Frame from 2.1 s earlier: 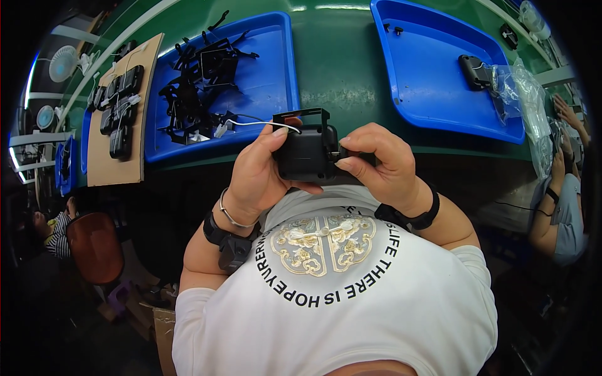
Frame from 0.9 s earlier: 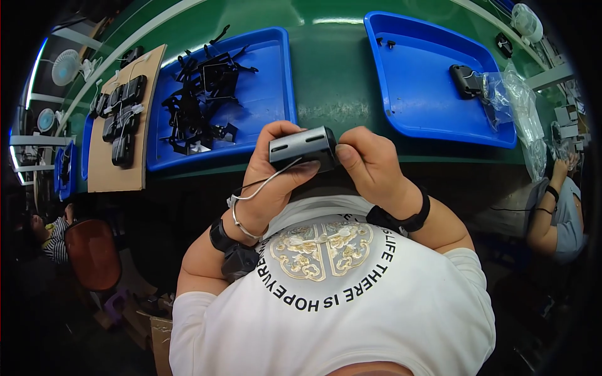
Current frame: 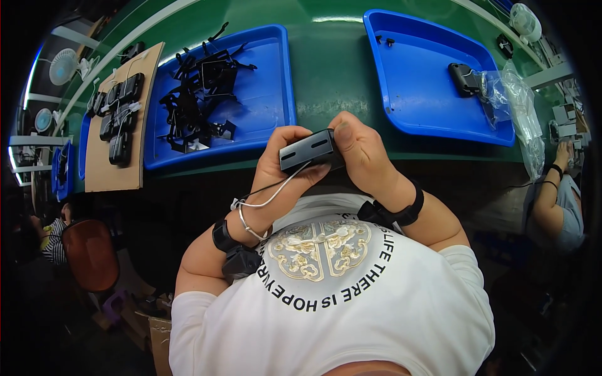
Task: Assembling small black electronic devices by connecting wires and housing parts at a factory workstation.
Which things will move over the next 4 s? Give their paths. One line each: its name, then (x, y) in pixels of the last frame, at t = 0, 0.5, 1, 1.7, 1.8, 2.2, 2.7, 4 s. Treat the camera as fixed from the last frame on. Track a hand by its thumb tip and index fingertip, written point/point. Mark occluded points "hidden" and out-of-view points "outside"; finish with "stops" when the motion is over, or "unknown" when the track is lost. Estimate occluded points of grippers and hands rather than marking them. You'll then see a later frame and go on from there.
black device with white cable and fitted bracket: (309, 152) (265, 125) (253, 119) (251, 118) (257, 125) (241, 109) (247, 107) (257, 120)
left hand: (325, 171)/(311, 137) (284, 137)/(261, 113) (273, 131)/(251, 110) (273, 127)/(250, 112) (273, 127)/(250, 112) (260, 115)/(238, 105) (261, 114)/(240, 105) (273, 126)/(237, 110)
right hand: (335, 131)/(324, 127) (317, 184)/(321, 103) (304, 181)/(293, 103) (307, 142)/(300, 81) (304, 160)/(288, 93) (293, 157)/(265, 97) (292, 128)/(284, 77) (311, 143)/(291, 103)

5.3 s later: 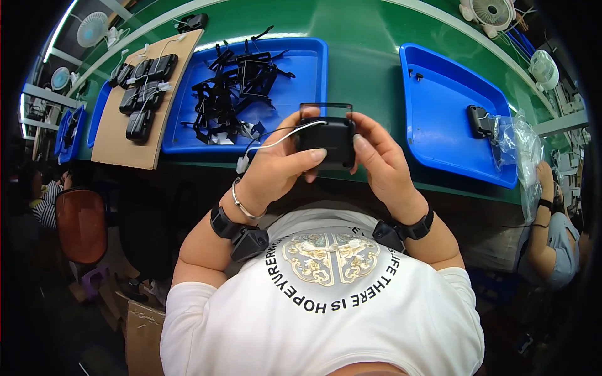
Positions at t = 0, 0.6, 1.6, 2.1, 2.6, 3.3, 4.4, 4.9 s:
black device with white cable and fitted bracket: (325, 140) (341, 138) (333, 149) (333, 145) (327, 142) (326, 104) (415, 38) (385, 24)
left hand: (319, 143)/(317, 118) (311, 131)/(323, 113) (309, 134)/(319, 119) (312, 130)/(324, 118) (315, 124)/(324, 106) (275, 75)/(297, 70) (208, 154)/(229, 108) (210, 168)/(217, 141)
right hand: (359, 140)/(348, 116) (371, 136)/(365, 113) (367, 148)/(362, 117) (368, 143)/(358, 119) (378, 132)/(367, 108) (353, 70)/(336, 54) (414, 37)/(413, 29) (450, 70)/(443, 65)

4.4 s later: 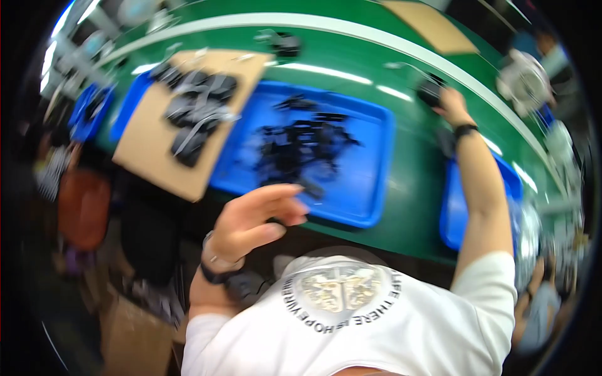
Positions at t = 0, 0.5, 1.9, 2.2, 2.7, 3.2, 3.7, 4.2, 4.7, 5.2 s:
black device with white cable and fitted bracket: (432, 92) (445, 105) stops
black device with white cable: (487, 191) (487, 191) (487, 191) (478, 179) (440, 232) (316, 254) (304, 251) (322, 256) (344, 242) (374, 211)
black U-shaped metal bracket: hidden hidden hidden hidden hidden hidden (373, 208) (364, 254) (363, 235) (367, 239)
left hand: (281, 233)/(294, 186) (274, 240)/(278, 213) (349, 138)/(345, 120) (365, 182)/(368, 162) (377, 240)/(380, 202) (313, 241)/(311, 211) (303, 238)/(298, 205) (313, 226)/(321, 211) (330, 223)/(331, 207) (359, 210)/(346, 187)
right hand: (436, 101)/(436, 92) (469, 154)/(463, 146) (480, 182)/(497, 160) (464, 182)/(479, 158) (425, 216)/(430, 173) (323, 173)/(326, 155) (378, 232)/(379, 220) (353, 277)/(357, 266) (348, 261)/(356, 252) (386, 247)/(389, 237)

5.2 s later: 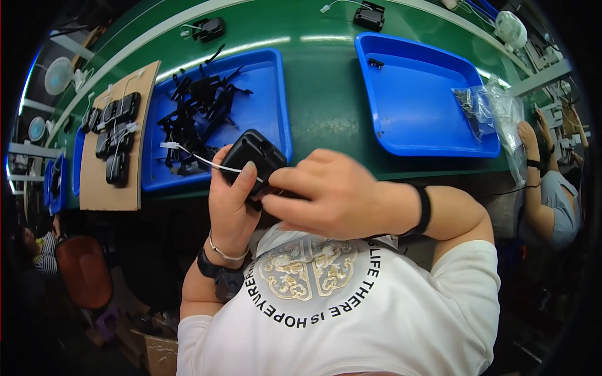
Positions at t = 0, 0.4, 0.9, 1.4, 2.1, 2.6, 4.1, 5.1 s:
black device with white cable: (253, 163) (264, 185) (260, 187) (265, 191) (266, 192) (265, 186) (244, 169) (250, 183)
black U-shaped metal bracket: (269, 197) (277, 221) (267, 220) (274, 227) (274, 226) (273, 221) (270, 196) (268, 218)
small black thumb screw: (379, 65) (368, 65) (346, 108) (304, 190) (306, 188) (305, 179) (283, 154) (291, 169)
left hand: (250, 167)/(238, 147) (265, 190)/(251, 161) (261, 198)/(251, 163) (270, 203)/(258, 165) (276, 207)/(257, 168) (273, 197)/(255, 163) (260, 180)/(228, 154) (263, 195)/(237, 165)
right hand: (295, 201)/(288, 189) (372, 66)/(370, 60) (374, 127)/(364, 113) (303, 198)/(295, 180) (298, 197)/(304, 185) (295, 178)/(300, 174) (283, 187)/(275, 151) (276, 179)/(287, 173)

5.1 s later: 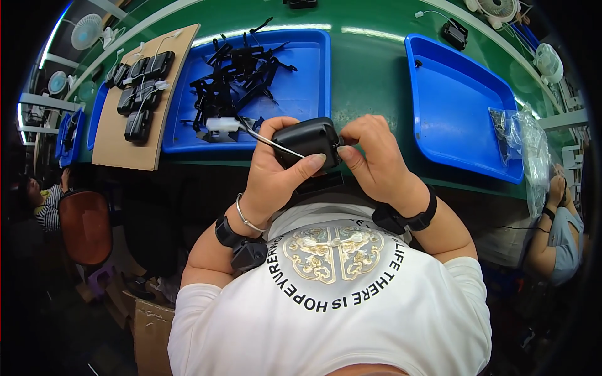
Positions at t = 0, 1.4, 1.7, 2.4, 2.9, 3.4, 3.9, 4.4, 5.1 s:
black device with white cable: (306, 145) (318, 148) (309, 146) (326, 164) (321, 160) (325, 156) stops
black U-shaped metal bracket: (320, 182) (337, 171) (319, 185) (327, 201) (327, 197) stops
small black thumb screw: (340, 142) (350, 144) (343, 146) (354, 164) (354, 163) (357, 159) stops
left hand: (321, 159)/(297, 124) (327, 163)/(308, 128) (321, 158)/(304, 126) (331, 164)/(331, 143) (332, 167)/(321, 138) (335, 163)/(325, 135) stops
right hand: (339, 145)/(347, 142) (346, 141)/(349, 155) (350, 138)/(350, 158) (352, 170)/(362, 160) (360, 172)/(365, 157) (365, 161)/(370, 145) (356, 162)/(356, 146) (363, 162)/(363, 147) (361, 168)/(362, 155)

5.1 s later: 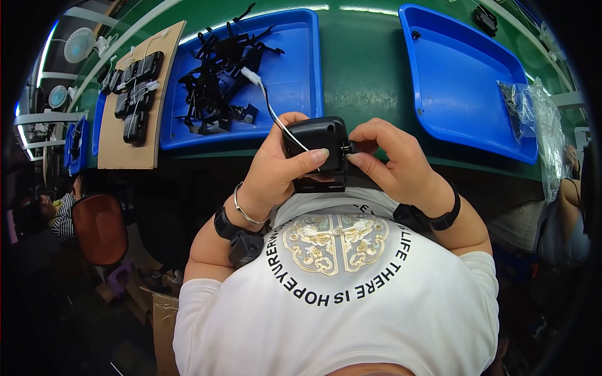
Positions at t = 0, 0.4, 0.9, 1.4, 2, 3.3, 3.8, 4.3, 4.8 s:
black device with white cable: (315, 146) (317, 148) (314, 144) (314, 139) (312, 138) (306, 135) (305, 128) (307, 133) (311, 136)
black U-shaped metal bracket: (320, 186) (322, 188) (320, 184) (324, 178) (322, 177) (323, 172) (321, 166) (322, 169) (324, 171)
small black thumb screw: (352, 148) (353, 149) (350, 144) (349, 137) (347, 140) (341, 131) (342, 123) (343, 129) (350, 132)
left hand: (324, 151)/(310, 122) (326, 157)/(314, 123) (326, 156)/(312, 119) (327, 150)/(309, 115) (325, 152)/(307, 114) (318, 147)/(304, 116) (321, 141)/(300, 108) (320, 140)/(305, 110) (326, 148)/(307, 112)
right hand: (355, 155)/(354, 140) (358, 158)/(358, 141) (352, 150)/(357, 140) (352, 133)/(356, 132) (350, 144)/(354, 138) (352, 156)/(355, 131) (345, 151)/(346, 139) (349, 144)/(356, 128) (354, 135)/(357, 128)

